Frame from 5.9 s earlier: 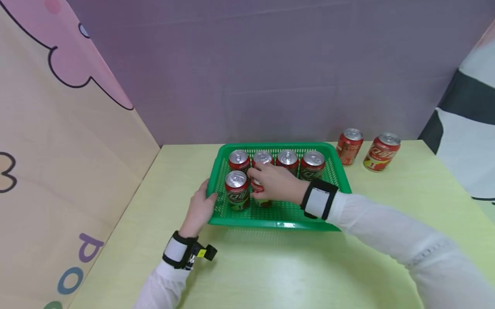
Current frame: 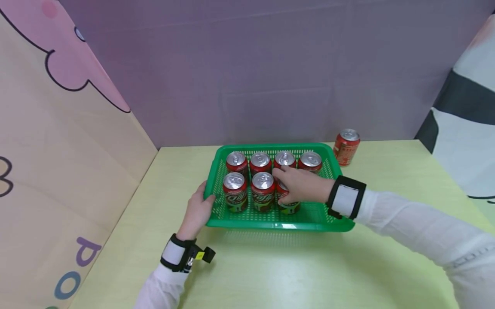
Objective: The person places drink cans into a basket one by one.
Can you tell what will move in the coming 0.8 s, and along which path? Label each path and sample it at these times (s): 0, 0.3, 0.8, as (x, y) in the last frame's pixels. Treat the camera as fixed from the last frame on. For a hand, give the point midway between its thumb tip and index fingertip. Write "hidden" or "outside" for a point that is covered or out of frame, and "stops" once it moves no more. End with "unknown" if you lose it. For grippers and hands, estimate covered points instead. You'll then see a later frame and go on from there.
right hand: (276, 193) (277, 193) (303, 140)

